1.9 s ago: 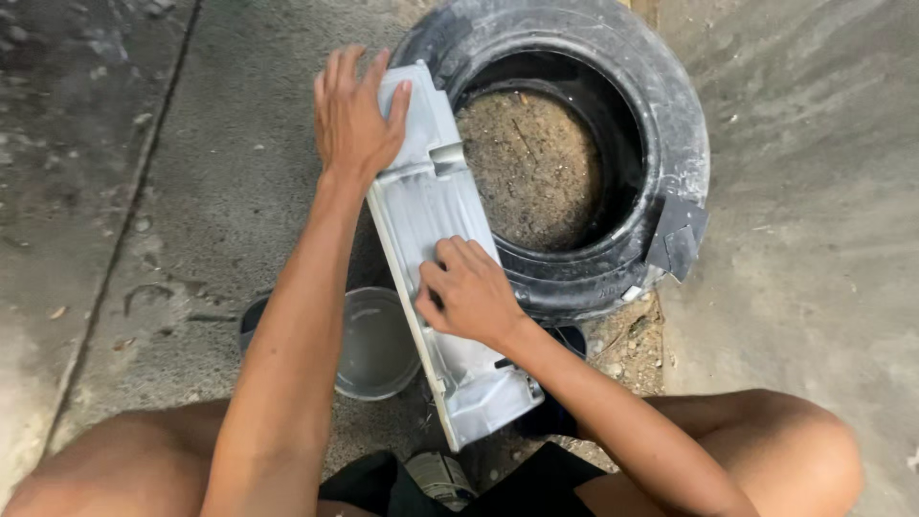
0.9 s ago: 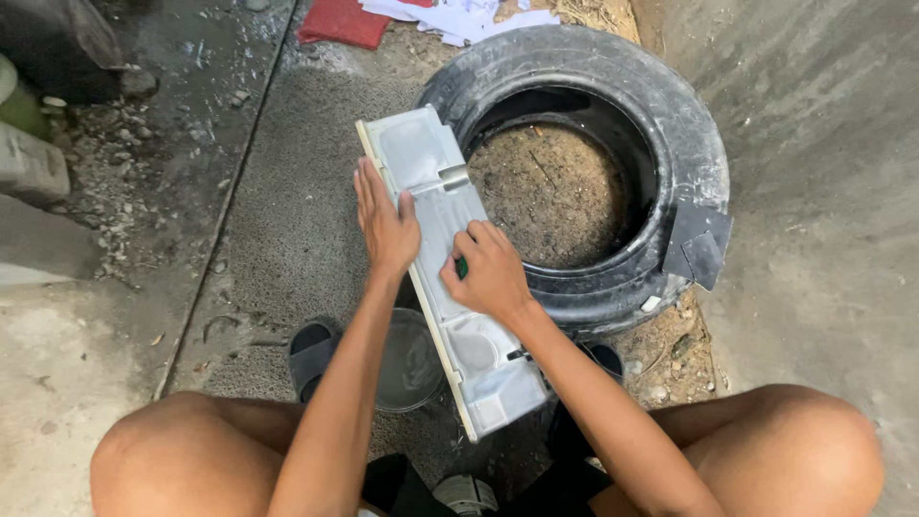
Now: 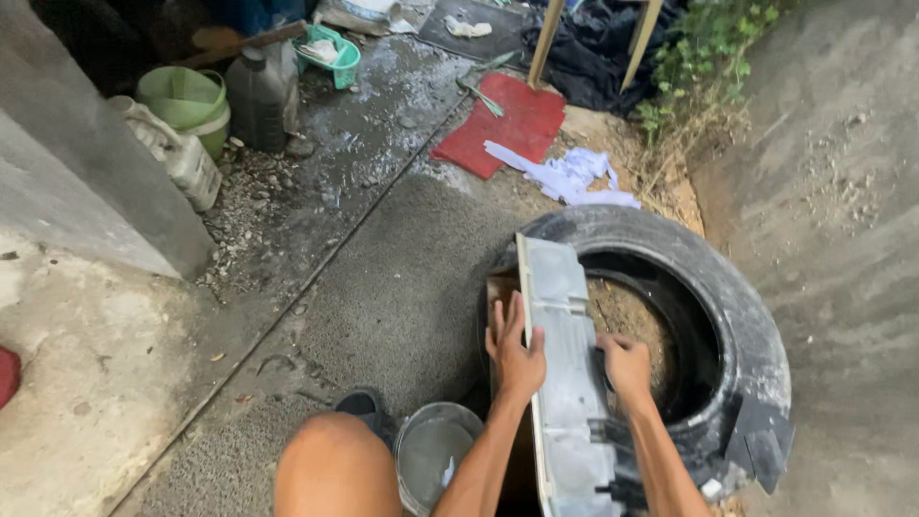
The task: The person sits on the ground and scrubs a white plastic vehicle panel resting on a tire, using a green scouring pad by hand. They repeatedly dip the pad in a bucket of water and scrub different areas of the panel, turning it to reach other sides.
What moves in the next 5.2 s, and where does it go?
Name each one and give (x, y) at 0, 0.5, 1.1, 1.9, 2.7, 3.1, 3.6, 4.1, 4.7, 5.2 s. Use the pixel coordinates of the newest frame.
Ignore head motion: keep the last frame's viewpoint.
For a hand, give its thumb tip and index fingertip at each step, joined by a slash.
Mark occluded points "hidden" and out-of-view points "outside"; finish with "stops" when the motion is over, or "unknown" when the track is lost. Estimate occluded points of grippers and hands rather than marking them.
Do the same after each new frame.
long white-gray vehicle panel: (569, 376) (575, 370) (577, 381) (577, 390) (571, 393) (570, 394) (583, 395) (578, 396) (586, 402) (583, 393)
green and black scouring pad: (602, 368) (619, 372) (622, 373) (623, 361) (602, 381) (597, 393) (586, 451) (590, 405) (599, 352) (589, 332)
left hand: (540, 332)/(519, 295) (558, 330)/(540, 292) (564, 352)/(542, 315) (555, 356)/(537, 323) (550, 363)/(536, 329) (550, 361)/(536, 328) (558, 321)/(571, 268) (560, 251)/(552, 245) stops
right hand: (606, 338)/(600, 334) (622, 343)/(618, 344) (624, 342)/(616, 345) (640, 336)/(627, 345) (597, 367)/(607, 371) (591, 378)/(600, 389) (577, 429)/(590, 447) (582, 384)/(591, 395) (591, 334)/(599, 346) (579, 315)/(588, 327)

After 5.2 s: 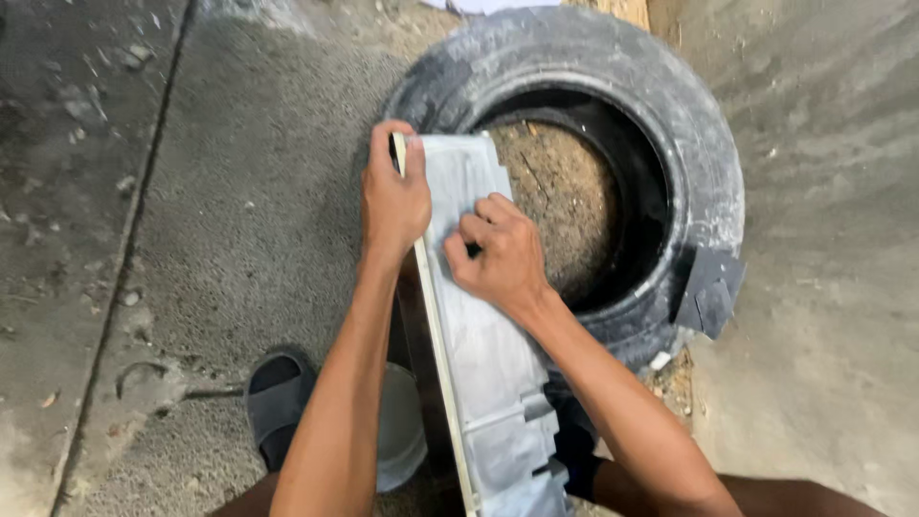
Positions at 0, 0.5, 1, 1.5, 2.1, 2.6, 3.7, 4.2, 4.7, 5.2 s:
green and black scouring pad: (472, 250) (468, 265) (469, 289) (461, 214) (441, 161) (431, 148) hidden hidden hidden (458, 238)
right hand: (454, 229)/(470, 242) (455, 248)/(475, 259) (456, 261)/(475, 273) (442, 204)/(462, 213) (426, 149)/(451, 162) (411, 132)/(436, 143) (471, 494)/(491, 507) (471, 487)/(488, 497) (469, 454)/(486, 466) (449, 225)/(465, 234)

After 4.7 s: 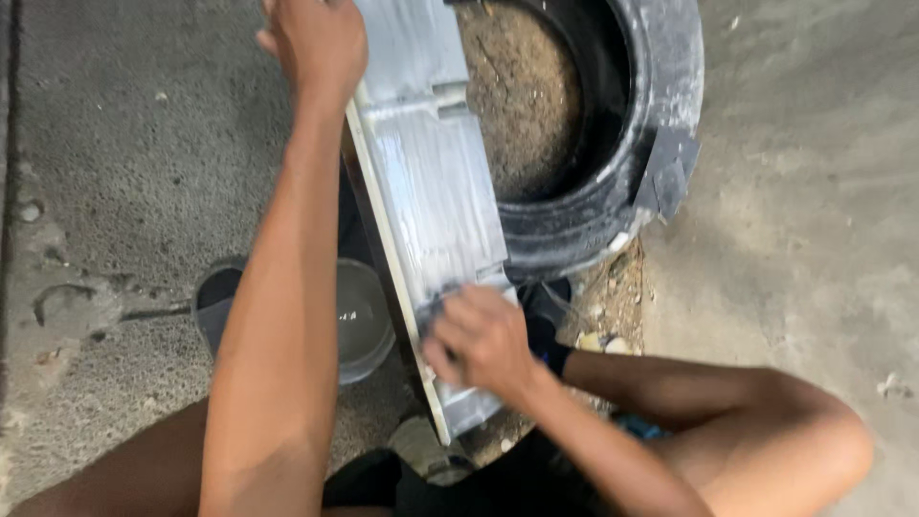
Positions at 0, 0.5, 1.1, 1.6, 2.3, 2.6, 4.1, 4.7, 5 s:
long white-gray vehicle panel: (434, 201) (438, 211) (445, 200) (434, 201) (434, 213) (427, 212) (416, 214) stops
green and black scouring pad: hidden (407, 97) hidden hidden (458, 99) (491, 111) (430, 34) (430, 87) (415, 22)
right hand: (435, 326)/(453, 334) (397, 82)/(415, 91) (430, 253)/(450, 268) (412, 242)/(429, 252) (464, 71)/(484, 87) (493, 63)/(493, 88) (399, 4)/(421, 24) (407, 30)/(427, 50) (401, 7)/(424, 28)

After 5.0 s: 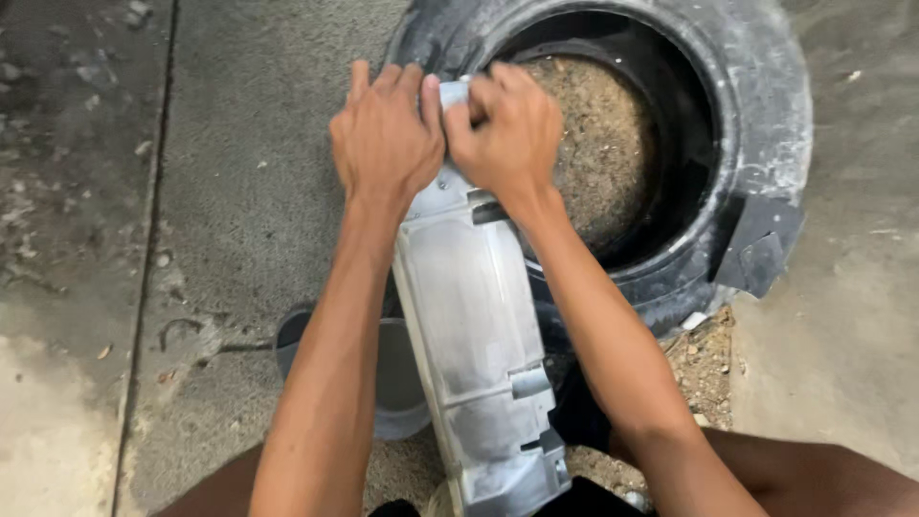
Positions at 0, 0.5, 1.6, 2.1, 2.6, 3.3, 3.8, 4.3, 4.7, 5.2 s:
long white-gray vehicle panel: (465, 302) (470, 291) (455, 305) (457, 313) (454, 302) (480, 286) (503, 270) (506, 280) (488, 298) (477, 274)
green and black scouring pad: (475, 121) (516, 105) (451, 196) (368, 203) (371, 267) hidden hidden hidden hidden hidden
left hand: (433, 81)/(420, 86) (432, 74)/(420, 83) (466, 193)/(454, 178) (394, 214)/(372, 178) (371, 292)/(368, 255) (375, 249)/(387, 208) (348, 267)/(354, 225) (370, 210)/(366, 170) (449, 94)/(415, 57) (426, 106)/(385, 69)
right hand: (463, 108)/(484, 125) (516, 60)/(527, 94) (527, 130)/(501, 182) (510, 139)/(483, 195) (420, 270)/(505, 198) (414, 274)/(511, 162) (465, 251)/(542, 150) (466, 259)/(537, 156) (424, 294)/(516, 195) (598, 419)/(610, 380)

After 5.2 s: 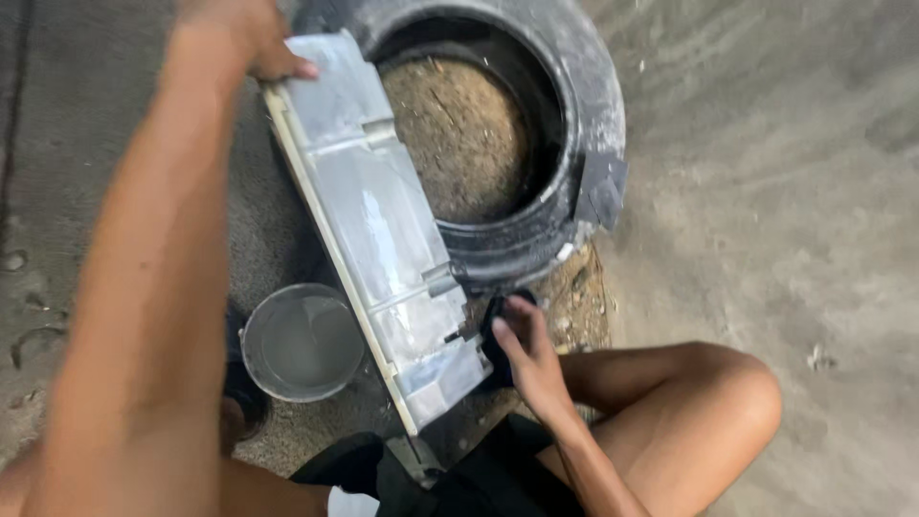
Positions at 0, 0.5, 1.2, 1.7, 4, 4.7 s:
long white-gray vehicle panel: (382, 233) (369, 229) (382, 223) (399, 167) (295, 162) (300, 152)
left hand: (320, 75)/(279, 45) (304, 85)/(262, 63) (293, 65)/(253, 48) (259, 71)/(216, 69) (277, 330)/(209, 346) (293, 319)/(232, 325)
right hand: (495, 324)/(502, 300) (468, 360)/(442, 365) (512, 330)/(484, 330) (562, 218)/(541, 219) unknown

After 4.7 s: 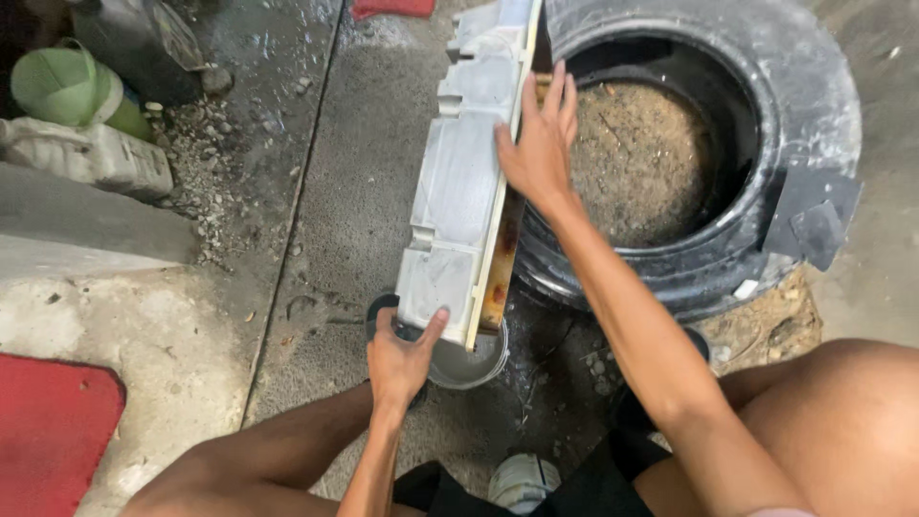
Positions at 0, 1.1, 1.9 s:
long white-gray vehicle panel: (465, 175) (516, 169) (517, 164)
green and black scouring pad: (401, 325) (497, 328) (483, 314)
left hand: (444, 315)/(403, 313) (524, 317)/(505, 328) (507, 299)/(480, 302)
right hand: (501, 130)/(535, 79) (518, 145)/(527, 99) (495, 157)/(509, 103)

